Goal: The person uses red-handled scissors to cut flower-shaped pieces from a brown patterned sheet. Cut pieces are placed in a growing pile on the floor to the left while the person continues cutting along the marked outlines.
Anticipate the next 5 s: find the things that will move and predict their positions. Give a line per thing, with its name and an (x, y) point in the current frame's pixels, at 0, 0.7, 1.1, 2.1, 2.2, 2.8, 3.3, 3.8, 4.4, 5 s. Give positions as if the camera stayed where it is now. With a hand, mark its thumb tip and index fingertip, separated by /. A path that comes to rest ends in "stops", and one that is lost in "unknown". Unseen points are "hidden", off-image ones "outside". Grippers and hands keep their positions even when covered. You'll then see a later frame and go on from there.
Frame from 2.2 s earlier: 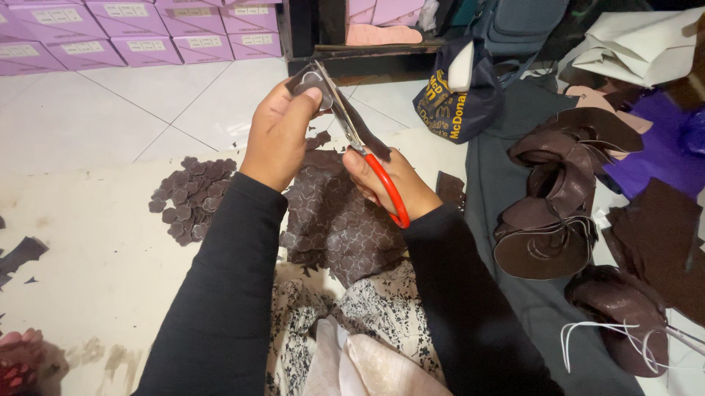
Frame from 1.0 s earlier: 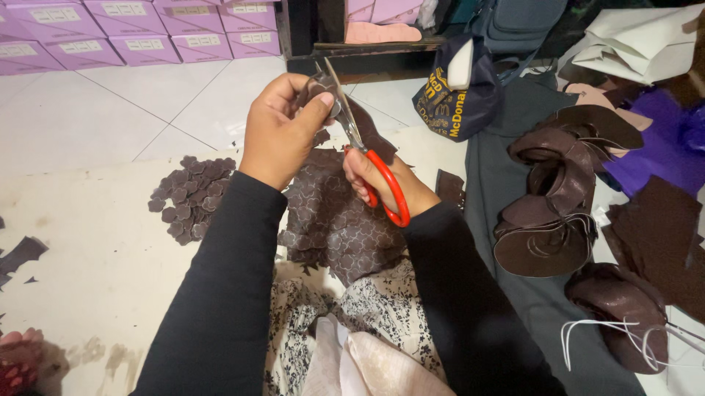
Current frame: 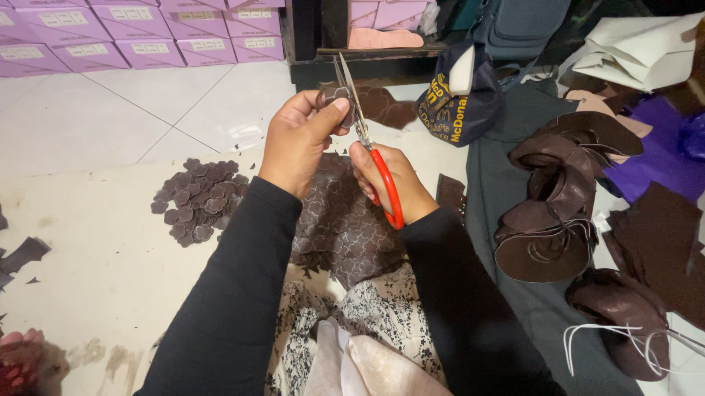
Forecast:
red-handled scissors: (369, 146) (367, 149) (363, 151) (376, 140) (387, 134) (394, 130) (390, 133) (356, 152) stops
small brown flower cutout: (335, 105) (328, 104) (321, 104) (326, 109) (329, 114) (336, 144) (328, 110) (315, 98) (323, 105) (318, 104)
brown strip with flower outlines: (383, 108) (365, 102) (352, 106) hidden hidden hidden hidden hidden hidden hidden
left hand: (342, 104)/(336, 106) (331, 100)/(334, 101) (322, 100)/(326, 104) (337, 121)/(332, 114) (339, 127)/(335, 118) (346, 154)/(339, 140) (336, 117)/(337, 115) (319, 102)/(319, 103) (329, 111)/(331, 112) (324, 110)/(329, 110)
right hand: (356, 145)/(364, 177) (351, 150)/(369, 179) (348, 156)/(366, 183) (361, 143)/(364, 171) (367, 135)/(363, 160) (357, 144)/(358, 142) (366, 137)/(365, 155) (338, 166)/(344, 184) (337, 168)/(349, 184) (345, 158)/(357, 186)

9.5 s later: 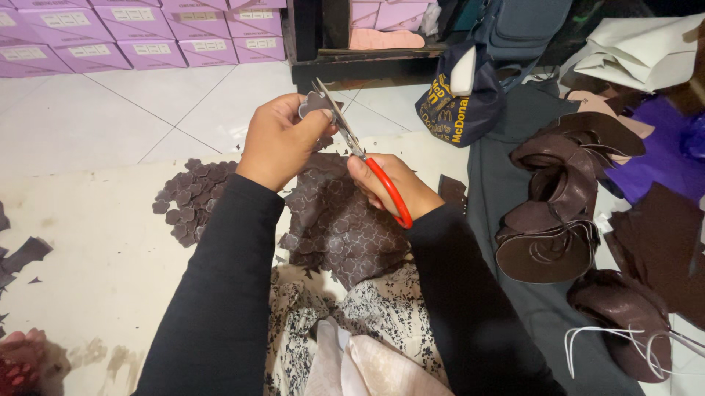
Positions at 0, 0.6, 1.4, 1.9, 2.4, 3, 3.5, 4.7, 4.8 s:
small brown flower cutout: (316, 107) (315, 110) (329, 116) (330, 114) (333, 113) (331, 112) (337, 112) (327, 109) (328, 110)
right hand: (352, 157)/(367, 187) (349, 166)/(365, 188) (352, 167)/(359, 192) (354, 161)/(360, 188) (360, 157)/(351, 185) (354, 157)/(358, 182) (354, 153)/(359, 179) (367, 152)/(369, 195) (363, 156)/(367, 194)

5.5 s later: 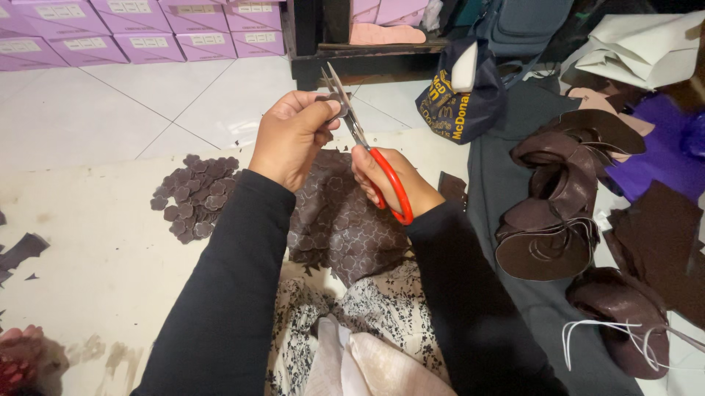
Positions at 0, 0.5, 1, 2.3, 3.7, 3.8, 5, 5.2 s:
red-handled scissors: (365, 146) (361, 144) (361, 143) (392, 138) (399, 170) (400, 165) (391, 140) (399, 137)
brown strip with flower outlines: hidden hidden hidden hidden (324, 217) (334, 220) (340, 129) (327, 125)
left hand: (333, 105)/(325, 102) (331, 103)/(323, 99) (323, 103)/(316, 96) (271, 168)/(250, 153) (324, 212)/(322, 220) (321, 199)/(329, 202) (335, 113)/(346, 112) (339, 141)/(343, 144)
right hand: (358, 147)/(366, 183) (350, 145)/(362, 178) (349, 146)/(363, 178) (369, 145)/(380, 166) (375, 183)/(401, 205) (378, 179)/(394, 198) (360, 162)/(364, 154) (363, 158)/(369, 151)

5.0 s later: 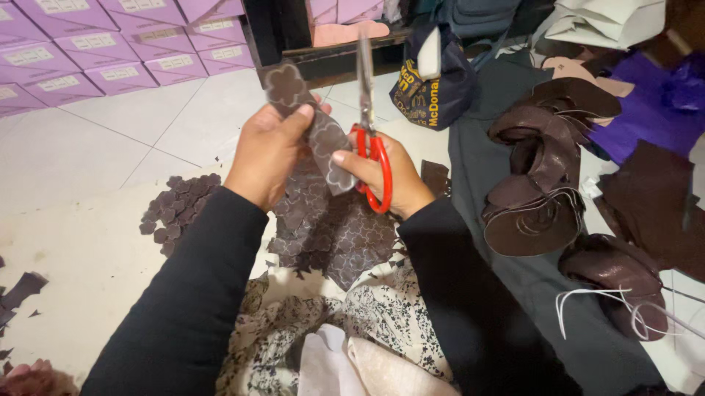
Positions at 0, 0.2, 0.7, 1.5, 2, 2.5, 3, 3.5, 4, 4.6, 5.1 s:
red-handled scissors: (367, 130) (375, 126) (385, 123) (341, 164) (344, 165) (344, 165) (344, 165) (345, 166) (346, 163) (343, 162) (349, 161)
brown strip with flower outlines: (313, 124) (299, 122) (298, 133) (244, 119) (239, 117) (235, 117) (229, 113) (234, 113) (250, 123) (253, 127) (247, 115)
left hand: (304, 109)/(316, 107) (312, 137)/(318, 140) (336, 153)/(340, 160) (307, 118)/(305, 135) (303, 117)/(305, 133) (299, 114)/(301, 134) (297, 114)/(291, 144) (302, 119)/(306, 134) (302, 116)/(300, 131) (302, 114)/(305, 128) (305, 118)/(307, 122)
right hand: (338, 156)/(342, 148) (340, 152)/(347, 144) (349, 142)/(349, 144) (320, 185)/(329, 194) (328, 172)/(336, 193) (331, 171)/(344, 197) (330, 173)/(347, 196) (331, 177)/(346, 195) (334, 167)/(340, 191) (328, 166)/(336, 192) (337, 165)/(347, 194)

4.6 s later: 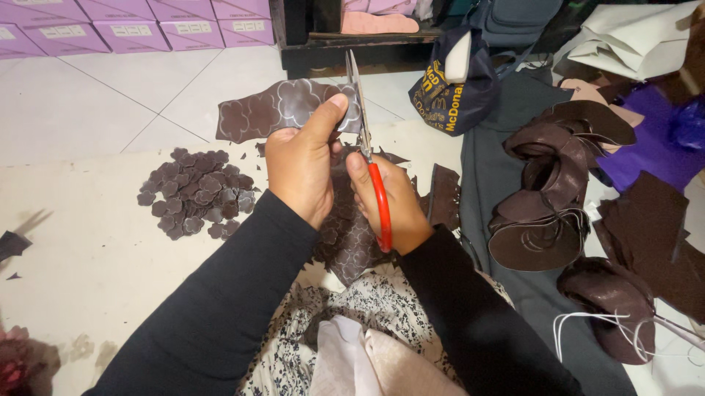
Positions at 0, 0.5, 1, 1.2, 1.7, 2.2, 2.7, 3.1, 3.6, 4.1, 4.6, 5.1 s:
brown strip with flower outlines: (286, 108) (283, 94) (276, 85) (273, 84) (276, 86) (276, 82) (281, 84) (280, 83) (308, 67) (323, 65) stops
left hand: (339, 102)/(339, 116) (342, 106)/(343, 110) (332, 101)/(336, 104) (339, 107)/(336, 118) (343, 111)/(331, 135) (337, 111)/(330, 125) (340, 117)/(328, 114) (338, 115)/(315, 108) (333, 117)/(336, 107) (337, 119)/(332, 93) (339, 118)/(334, 94) (334, 114)/(328, 91)
right hand: (355, 158)/(357, 186) (365, 158)/(368, 189) (363, 160)/(372, 192) (360, 164)/(364, 190) (359, 166)/(366, 192) (361, 166)/(376, 196) (360, 172)/(371, 198) (360, 165)/(376, 195) (363, 166)/(363, 193) (357, 173)/(365, 195) (360, 171)/(367, 195) (362, 167)/(374, 198)

